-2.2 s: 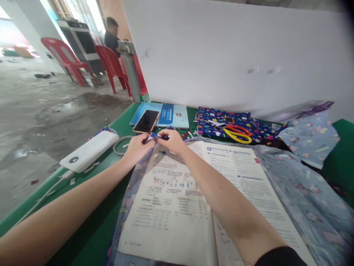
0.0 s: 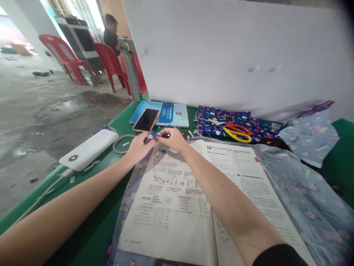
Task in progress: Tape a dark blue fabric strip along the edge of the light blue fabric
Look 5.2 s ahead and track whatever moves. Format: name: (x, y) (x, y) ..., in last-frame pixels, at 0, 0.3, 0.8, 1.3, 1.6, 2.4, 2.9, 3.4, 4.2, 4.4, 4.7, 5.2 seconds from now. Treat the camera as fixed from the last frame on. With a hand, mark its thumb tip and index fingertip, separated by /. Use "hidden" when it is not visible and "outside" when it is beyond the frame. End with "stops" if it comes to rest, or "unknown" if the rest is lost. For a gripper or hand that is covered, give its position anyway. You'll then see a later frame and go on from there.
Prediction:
left hand: (156, 140)/(155, 139) (156, 140)/(155, 140) (155, 141)/(155, 140) (153, 132)/(154, 136) (155, 134)/(154, 133) (154, 136)/(154, 137) (154, 135)/(156, 136) (155, 135)/(156, 136) (153, 135)/(154, 136) (153, 135)/(154, 136) (153, 133)/(154, 136) (155, 137)/(153, 137)
right hand: (158, 138)/(157, 137) (157, 140)/(157, 139) (158, 137)/(157, 139) (157, 136)/(156, 137) (157, 140)/(153, 138) (157, 137)/(157, 141) (156, 134)/(157, 137) (156, 135)/(157, 138) (160, 133)/(159, 127) (161, 136)/(160, 135) (160, 136)/(161, 138) (165, 133)/(161, 130)

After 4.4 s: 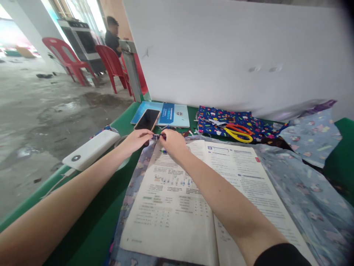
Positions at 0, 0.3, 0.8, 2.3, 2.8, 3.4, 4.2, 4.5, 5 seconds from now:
right hand: (162, 136)/(161, 135) (161, 136)/(162, 138) (166, 134)/(162, 130) (157, 139)/(157, 138) stops

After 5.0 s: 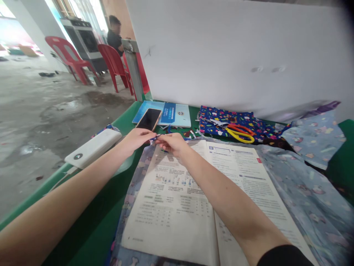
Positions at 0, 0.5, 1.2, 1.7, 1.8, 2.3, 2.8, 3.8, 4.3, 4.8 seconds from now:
right hand: (157, 137)/(157, 140) (157, 138)/(158, 140) (158, 139)/(159, 141) (157, 141)/(156, 143) (157, 141)/(157, 143) (157, 140)/(157, 142) (159, 140)/(159, 142) (166, 133)/(159, 126) (159, 134)/(159, 136) (160, 133)/(159, 133)

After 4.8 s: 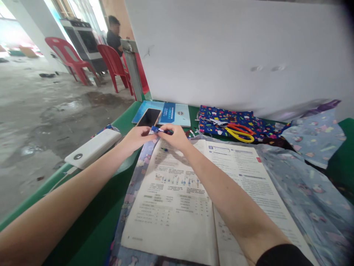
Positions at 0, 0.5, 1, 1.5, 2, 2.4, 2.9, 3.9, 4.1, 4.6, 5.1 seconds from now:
right hand: (159, 132)/(158, 133) (159, 131)/(159, 134) (163, 129)/(161, 127) (160, 136)/(159, 138) stops

